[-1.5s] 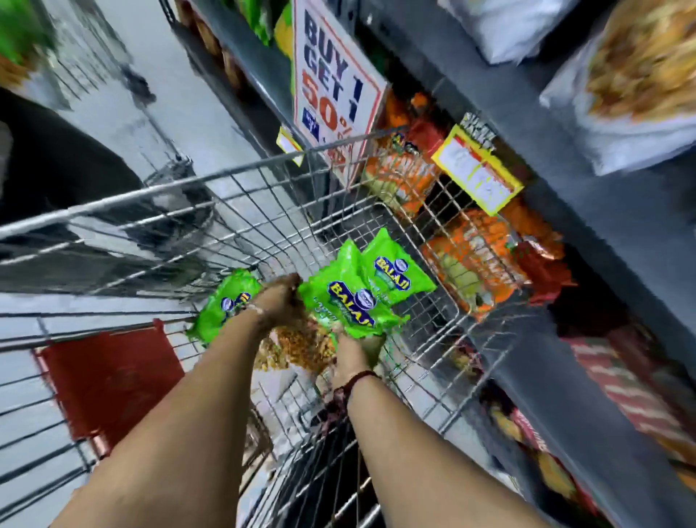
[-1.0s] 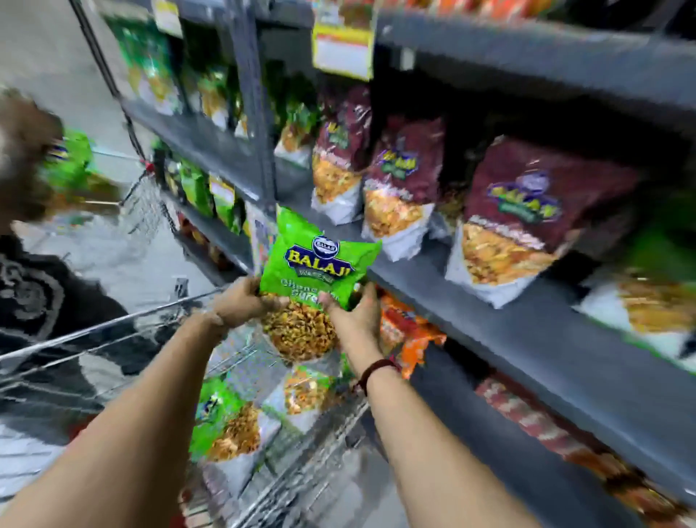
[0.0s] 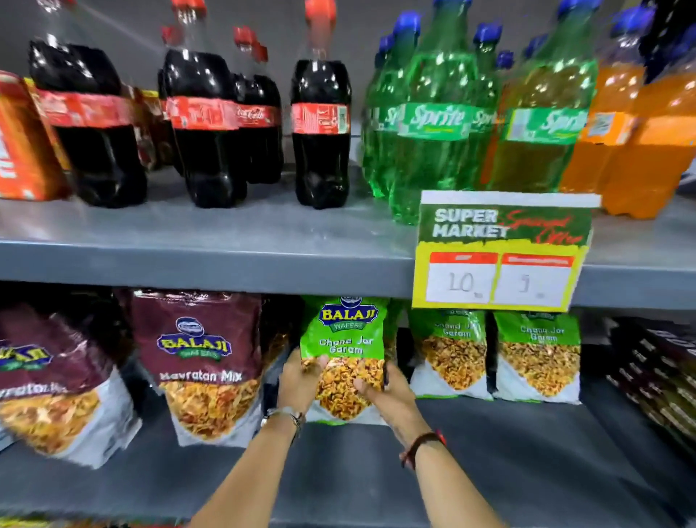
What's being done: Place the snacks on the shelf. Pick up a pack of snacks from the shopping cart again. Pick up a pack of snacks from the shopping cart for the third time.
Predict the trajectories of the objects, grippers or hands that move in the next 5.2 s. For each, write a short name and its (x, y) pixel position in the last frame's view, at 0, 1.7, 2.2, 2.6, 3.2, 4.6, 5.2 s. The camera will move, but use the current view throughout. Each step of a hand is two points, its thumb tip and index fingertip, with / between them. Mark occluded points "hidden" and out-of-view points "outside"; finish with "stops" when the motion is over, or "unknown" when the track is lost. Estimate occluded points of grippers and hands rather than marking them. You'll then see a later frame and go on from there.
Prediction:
green Balaji snack pack: (345, 357) hidden hidden hidden (364, 367) stops
green Balaji snack pack: hidden outside outside outside (327, 447) (436, 370) (436, 370)
left hand: (328, 357)/(322, 349) outside outside outside (310, 524)/(279, 469) outside outside
right hand: (351, 387)/(363, 364) outside outside outside (342, 477)/(360, 424) outside/(289, 488) outside

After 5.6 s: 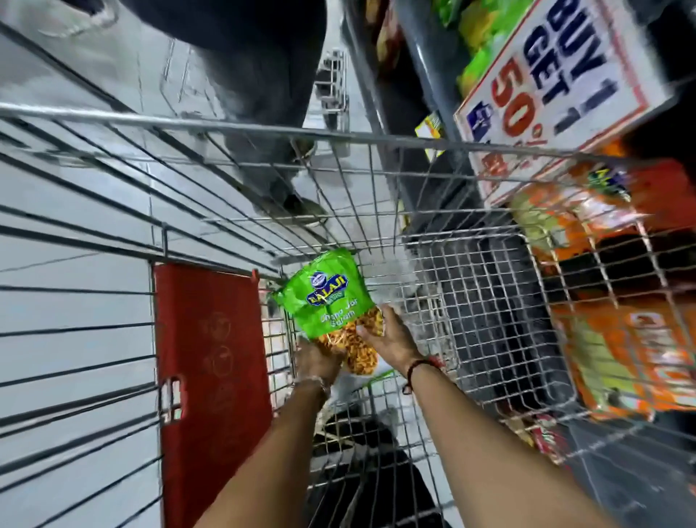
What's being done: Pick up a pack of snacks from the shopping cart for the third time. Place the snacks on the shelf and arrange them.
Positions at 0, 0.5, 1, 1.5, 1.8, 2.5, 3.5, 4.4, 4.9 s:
green Balaji snack pack: (338, 318) (349, 326) (605, 309) hidden hidden hidden hidden hidden hidden
left hand: (352, 350)/(318, 341) (345, 367)/(336, 346) (618, 509)/(636, 394) unknown
right hand: (355, 330)/(376, 305) (365, 351)/(376, 332) (690, 500)/outside unknown

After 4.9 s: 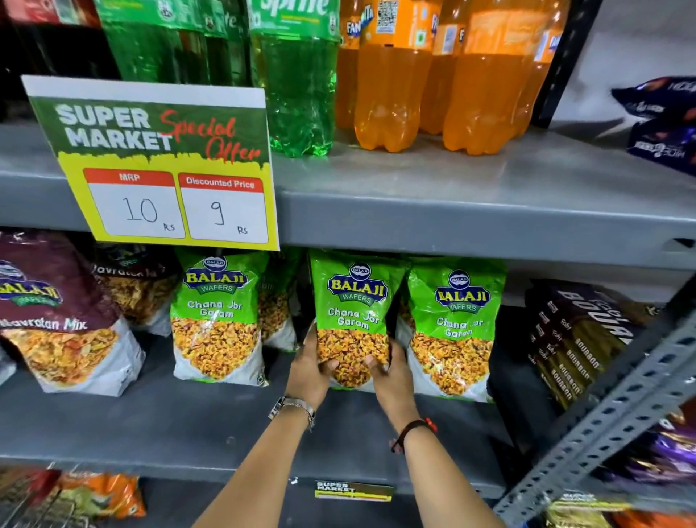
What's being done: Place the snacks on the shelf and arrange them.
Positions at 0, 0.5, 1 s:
left hand: (337, 362)/(318, 323) (226, 354)/(200, 323) (203, 342)/(197, 326)
right hand: (366, 355)/(383, 334) (296, 354)/(307, 336) (223, 356)/(260, 328)

